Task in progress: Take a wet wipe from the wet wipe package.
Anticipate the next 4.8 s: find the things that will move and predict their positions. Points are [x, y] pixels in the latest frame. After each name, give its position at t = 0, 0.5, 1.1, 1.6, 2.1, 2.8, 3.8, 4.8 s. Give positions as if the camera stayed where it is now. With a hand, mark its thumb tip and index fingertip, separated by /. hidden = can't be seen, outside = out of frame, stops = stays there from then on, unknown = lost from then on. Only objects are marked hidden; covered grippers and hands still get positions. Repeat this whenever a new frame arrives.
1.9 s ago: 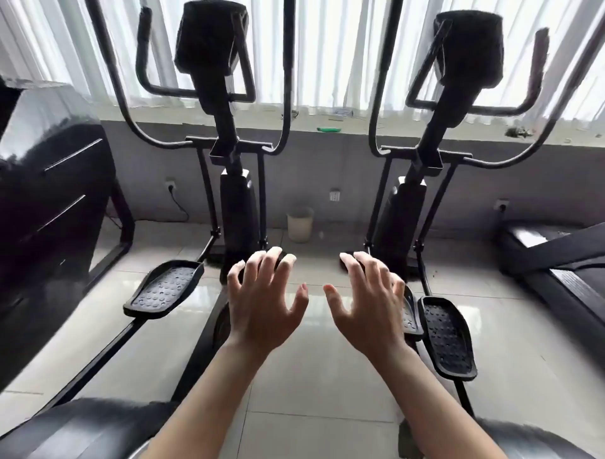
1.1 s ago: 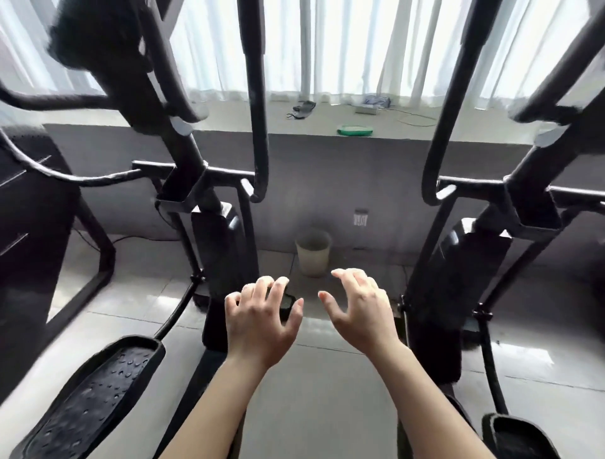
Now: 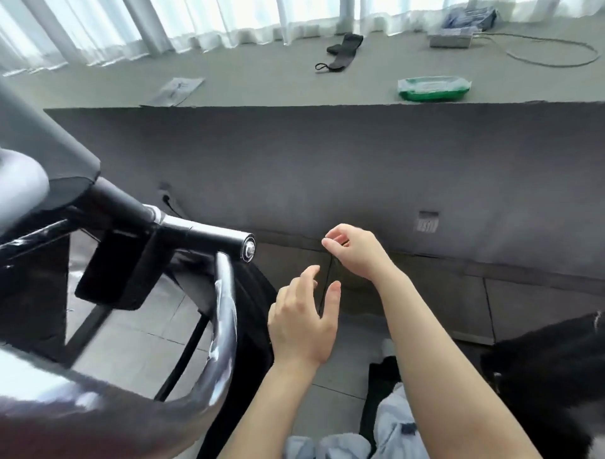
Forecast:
white wet wipe: hidden hidden hidden hidden hidden hidden [438, 49] [464, 85]
left hand: [337, 285]/[320, 264] [306, 183]/[295, 188] [420, 92]/[406, 99] [425, 78]/[415, 80] [423, 86]/[414, 71] [429, 90]/[414, 87] stops
right hand: [325, 239]/[326, 239] [297, 170]/[295, 173] [430, 98]/[427, 99] [445, 81]/[444, 80] [427, 91]/[429, 88] [435, 76]/[435, 75] [447, 39]/[448, 37] [428, 75]/[427, 77]

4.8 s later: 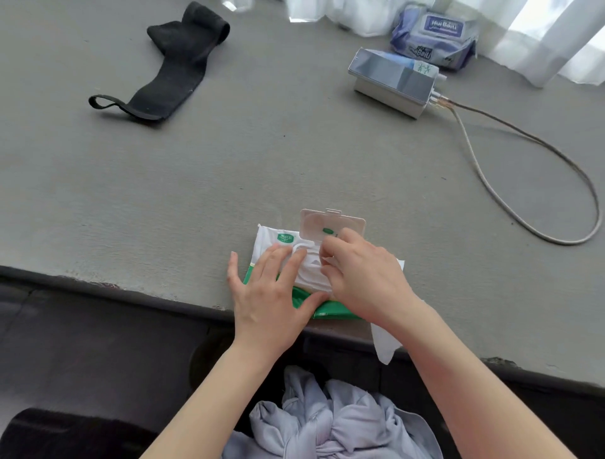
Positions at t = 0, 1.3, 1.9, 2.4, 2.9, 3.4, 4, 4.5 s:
green and white wet wipe package: [317, 276] [335, 274] [338, 277] [350, 286] [345, 281] [347, 283] [357, 300] [357, 300]
white wet wipe: [385, 341] [441, 296] [451, 290] [467, 292] [490, 311] [456, 303] [463, 310] [442, 291]
white wet wipe: hidden [361, 214] [400, 211] [427, 217] [408, 222] [420, 251] [415, 237] [410, 265]
left hand: [324, 288]/[299, 254] [328, 288]/[305, 252] [310, 244]/[314, 212] [334, 233]/[335, 224] [310, 279]/[319, 256] [321, 270]/[323, 259] [335, 225]/[339, 228] [327, 221]/[339, 223]
right hand: [320, 257]/[320, 252] [394, 184]/[391, 186] [443, 177]/[451, 189] [463, 174]/[463, 174] [449, 200]/[427, 183] [427, 208]/[444, 201] [432, 202]/[430, 190] [381, 219]/[406, 226]

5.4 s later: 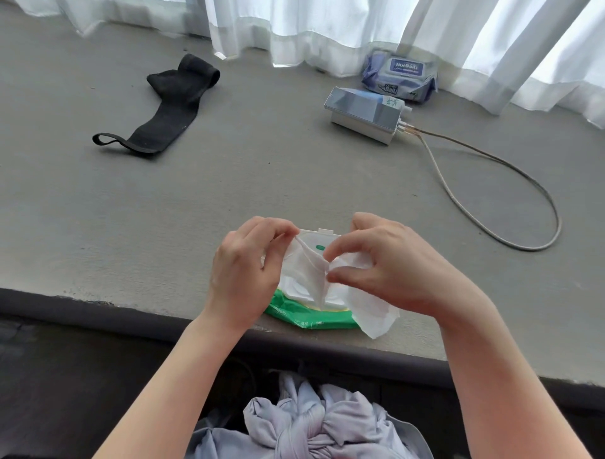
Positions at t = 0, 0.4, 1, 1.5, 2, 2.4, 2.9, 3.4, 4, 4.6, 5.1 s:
green and white wet wipe package: [317, 301] [317, 301] [317, 301] [317, 301] [317, 301] [317, 291] [334, 285] [329, 279] [327, 275] [324, 268] [319, 276]
white wet wipe: [373, 310] [368, 302] [383, 304] [381, 290] [405, 294] [388, 290] [400, 280] [402, 284] [409, 282] [406, 293] [406, 272]
white wet wipe: [350, 270] [352, 275] [348, 261] [365, 234] [368, 261] [355, 279] [365, 270] [367, 268] [369, 267] [370, 273] [365, 273]
left hand: [285, 230]/[292, 230] [317, 260]/[313, 230] [273, 255]/[282, 254] [240, 281]/[267, 268] [250, 271]/[275, 262] [293, 281]/[287, 283] [322, 288]/[330, 284] [335, 301]/[331, 279] [323, 308]/[333, 284] [355, 302]/[329, 270] [324, 273]/[313, 282]
right hand: [317, 273]/[312, 262] [326, 252]/[329, 255] [363, 227]/[363, 237] [383, 180]/[403, 212] [371, 208]/[350, 201] [345, 239]/[347, 233] [353, 225]/[358, 231] [356, 230]/[359, 236] [361, 233]/[365, 238] [368, 236]/[371, 239] [350, 222]/[350, 226]

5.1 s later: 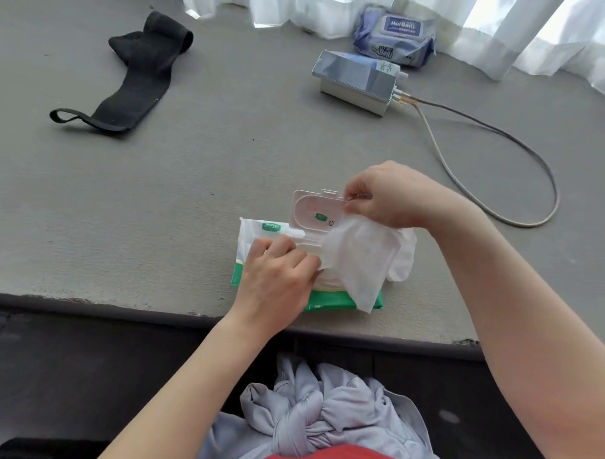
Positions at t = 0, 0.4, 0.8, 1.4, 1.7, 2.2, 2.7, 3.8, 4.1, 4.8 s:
white wet wipe: [402, 256] [402, 254] [398, 253] [407, 246] [406, 243] [434, 225] [442, 219] [354, 259] [427, 257] [365, 234]
white wet wipe: [359, 257] [359, 256] [354, 258] [364, 254] [362, 252] [387, 221] [366, 211] [293, 258] [361, 249] [322, 272]
left hand: [315, 259]/[304, 268] [309, 268]/[306, 247] [308, 246]/[303, 244] [342, 296]/[316, 267] [332, 294]/[315, 257] [312, 265]/[296, 206] [309, 268]/[303, 204] [295, 259]/[288, 222] [315, 287]/[330, 270] [300, 287]/[300, 273]
right hand: [343, 204]/[342, 207] [346, 203]/[353, 211] [339, 205]/[345, 211] [350, 206]/[356, 208] [349, 203]/[358, 207] [377, 161]/[367, 151] [384, 146]/[373, 130] [288, 218]/[288, 192] [369, 211]/[359, 204] [340, 190]/[300, 159]

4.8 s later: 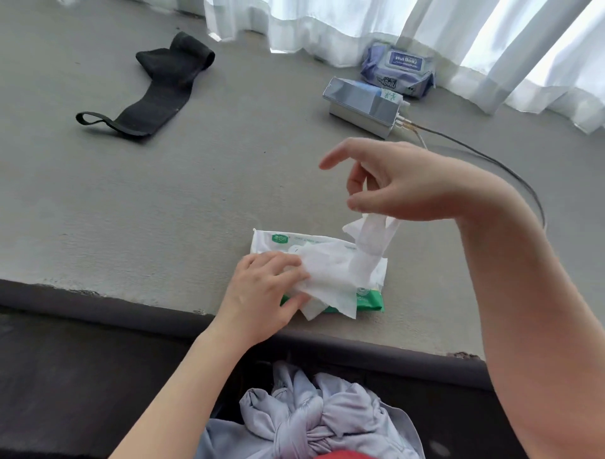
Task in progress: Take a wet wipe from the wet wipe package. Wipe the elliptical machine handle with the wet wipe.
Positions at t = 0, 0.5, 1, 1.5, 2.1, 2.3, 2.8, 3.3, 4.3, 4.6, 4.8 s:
white wet wipe: [372, 241] [374, 229] [232, 253] outside hidden hidden hidden hidden hidden hidden hidden
white wet wipe: [328, 277] [364, 287] [364, 287] [364, 287] hidden hidden hidden hidden hidden hidden hidden
left hand: [304, 292]/[305, 279] [366, 238]/[354, 183] [209, 222]/[199, 224] outside unknown
right hand: [350, 200]/[316, 170] [361, 166]/[337, 122] [267, 245]/[266, 243] outside unknown

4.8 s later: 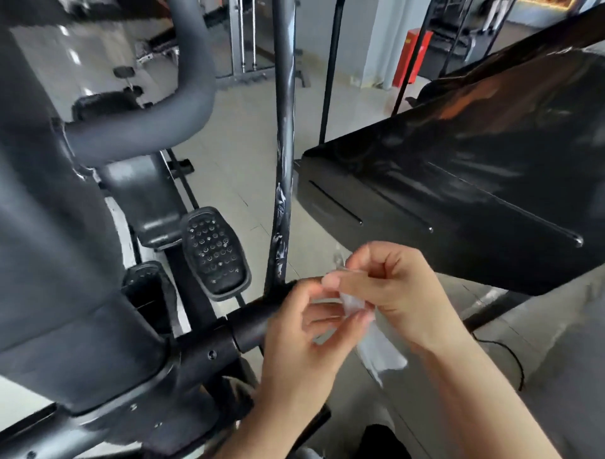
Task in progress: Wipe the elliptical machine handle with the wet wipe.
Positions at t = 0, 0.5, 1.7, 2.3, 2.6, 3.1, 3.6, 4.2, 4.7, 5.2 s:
white wet wipe: [369, 331] [424, 262] [415, 309] [377, 330] [403, 306] [467, 287] [453, 262] [407, 232] [380, 183] [346, 216]
left hand: [374, 312]/[355, 285] [405, 250]/[408, 245] [430, 292]/[393, 302] [369, 356]/[352, 345] [354, 323]/[380, 335] [414, 283]/[415, 296] [420, 253]/[394, 241] [427, 172]/[397, 201] [328, 144]/[331, 111] [342, 226]/[262, 193]
right hand: [327, 280]/[348, 286] [408, 232]/[400, 237] [400, 283]/[377, 235] [391, 303]/[395, 289] [420, 291]/[417, 281] [477, 261]/[453, 270] [445, 231]/[444, 243] [418, 202]/[411, 174] [355, 129]/[352, 92] [339, 147]/[338, 161]

